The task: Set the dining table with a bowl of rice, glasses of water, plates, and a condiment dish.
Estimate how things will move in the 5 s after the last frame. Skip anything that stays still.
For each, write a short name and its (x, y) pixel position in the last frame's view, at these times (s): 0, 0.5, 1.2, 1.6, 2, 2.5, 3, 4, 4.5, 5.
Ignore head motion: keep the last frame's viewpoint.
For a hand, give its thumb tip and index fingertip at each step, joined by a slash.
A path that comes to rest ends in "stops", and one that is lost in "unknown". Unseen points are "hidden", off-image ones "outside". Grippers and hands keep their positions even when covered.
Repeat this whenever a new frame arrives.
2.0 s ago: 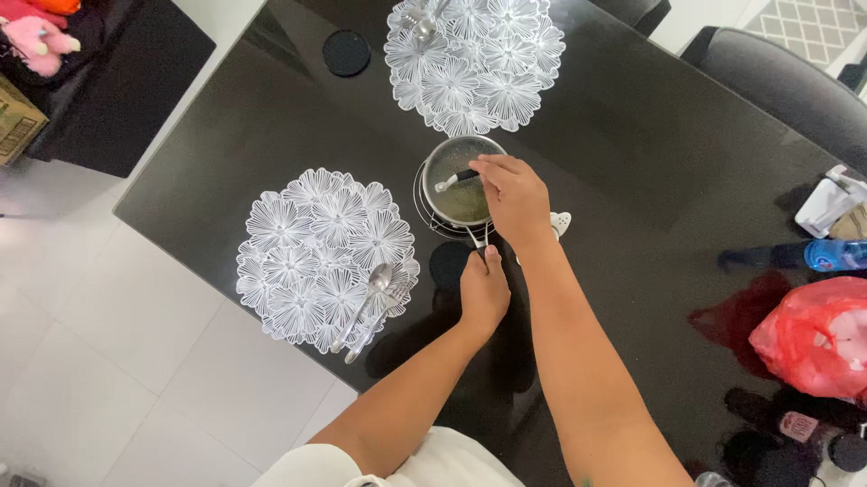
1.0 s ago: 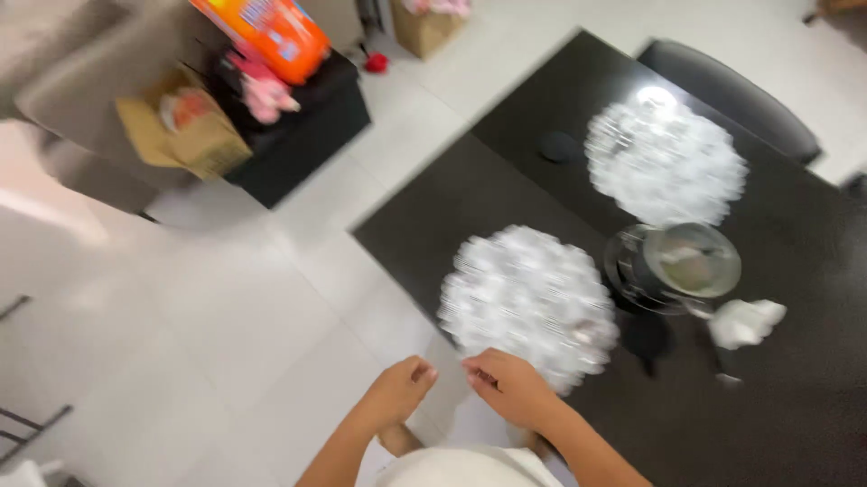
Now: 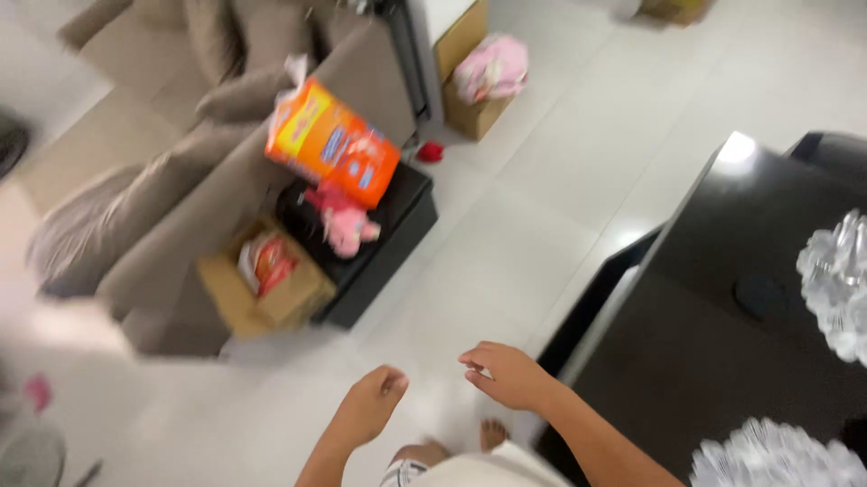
left hand: (406, 383)/(403, 378) (457, 198)/(453, 200) (591, 107)/(584, 110) (765, 47)/(748, 51) outside outside outside outside outside outside
right hand: (471, 376)/(463, 364) (508, 266)/(510, 265) (689, 108)/(690, 114) (772, 92)/(774, 99) outside outside outside outside outside outside

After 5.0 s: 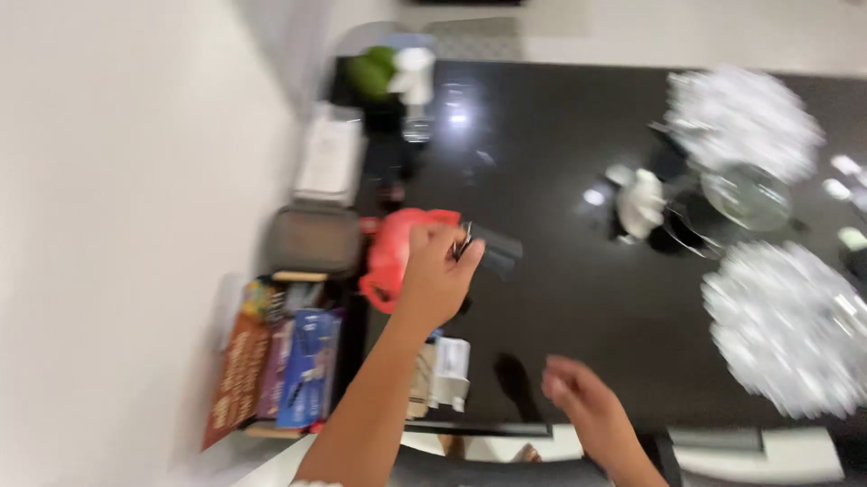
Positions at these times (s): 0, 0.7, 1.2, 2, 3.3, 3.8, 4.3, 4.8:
black folding star-shaped trivet: (488, 248) outside outside outside outside outside outside outside
left hand: (477, 246)/(464, 240) outside outside outside outside outside outside outside
right hand: (554, 384)/(549, 367) outside outside outside outside outside outside outside

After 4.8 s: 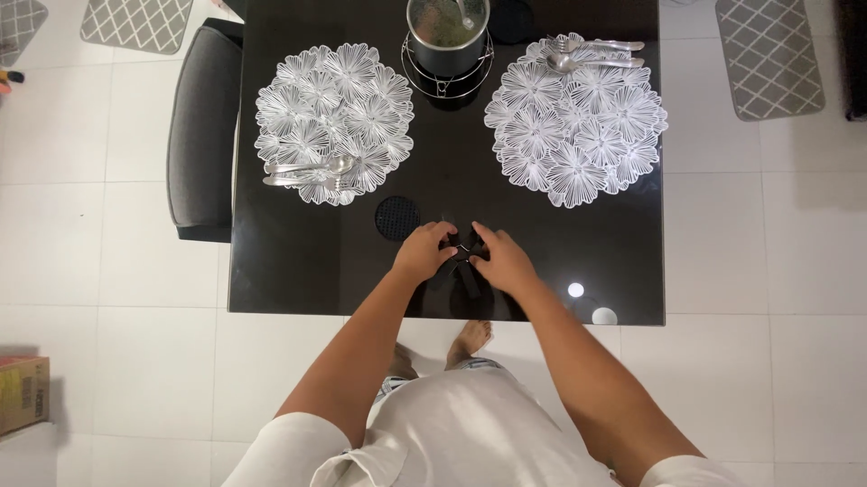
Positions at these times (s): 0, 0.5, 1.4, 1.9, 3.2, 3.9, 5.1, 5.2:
left hand: (454, 252)/(453, 233) (445, 281)/(444, 250) outside outside outside outside outside outside
right hand: (472, 263)/(473, 224) (466, 277)/(467, 249) (12, 348)/outside outside outside outside outside outside

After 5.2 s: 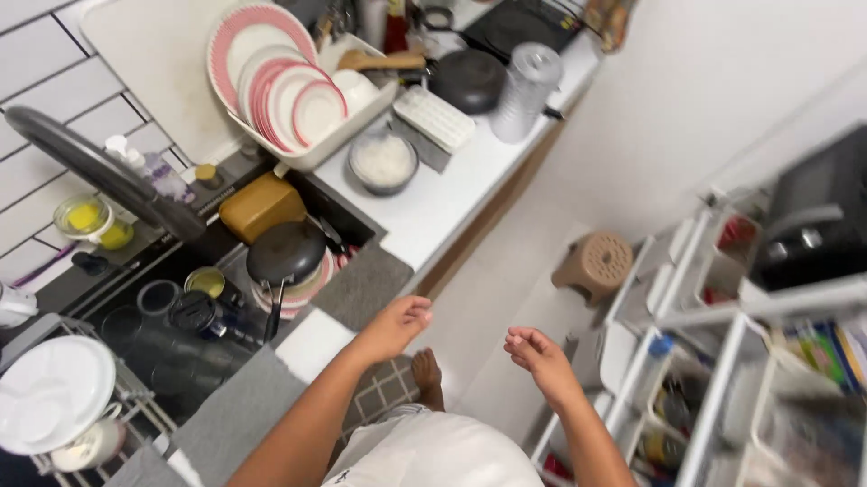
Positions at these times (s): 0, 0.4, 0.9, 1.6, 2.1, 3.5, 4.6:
metal bowl of white rice: (383, 161) (383, 161) (382, 164) (366, 220) outside hidden hidden
left hand: (429, 318)/(428, 305) (365, 182)/(352, 198) (368, 168)/(352, 187) (356, 246)/(340, 251) outside unknown
right hand: (516, 335)/(507, 332) (484, 202)/(477, 205) (396, 145)/(390, 150) (369, 191)/(364, 198) outside unknown

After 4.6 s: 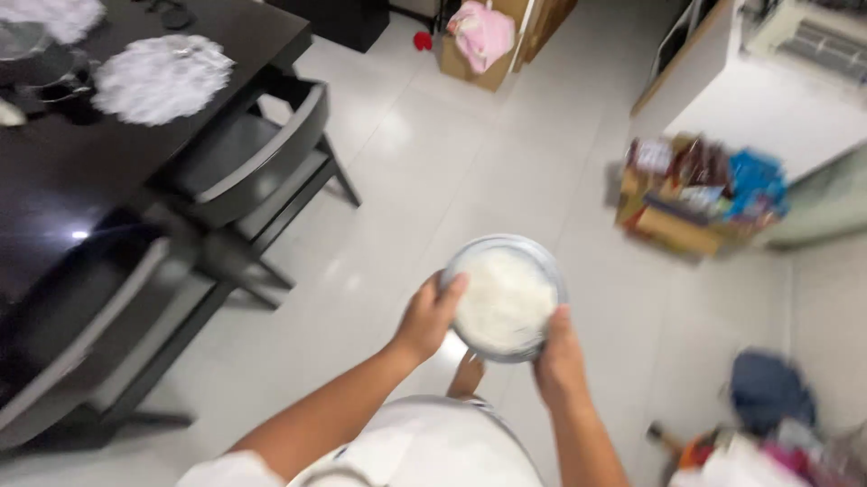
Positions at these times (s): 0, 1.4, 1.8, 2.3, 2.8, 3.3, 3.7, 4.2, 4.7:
metal bowl of white rice: (504, 298) outside outside outside outside outside outside outside outside
left hand: (462, 277)/(465, 285) outside outside outside outside/(165, 2) outside outside outside outside
right hand: (565, 315)/(531, 304) outside outside outside outside outside outside outside outside

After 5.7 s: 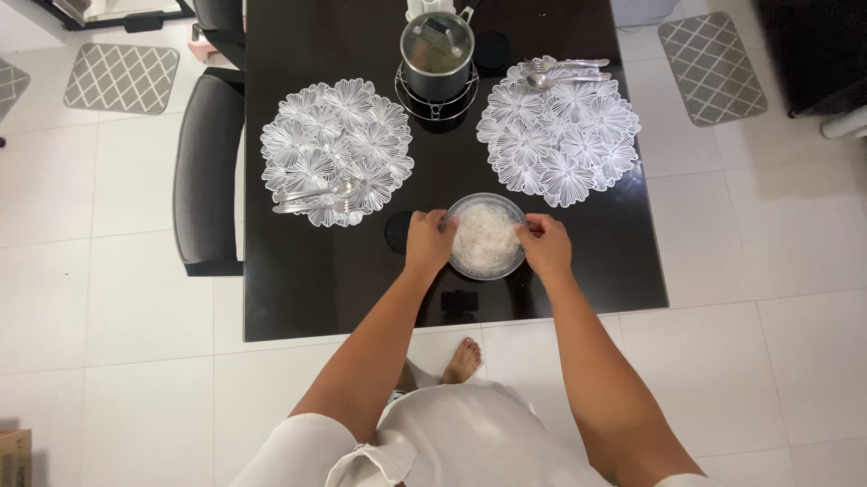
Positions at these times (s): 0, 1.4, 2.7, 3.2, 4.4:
metal bowl of white rice: (485, 235) (267, 315) hidden hidden hidden
left hand: (456, 219)/(444, 213) (50, 404)/(63, 393) outside outside outside
right hand: (515, 226)/(527, 219) (131, 387)/(132, 379) outside outside outside

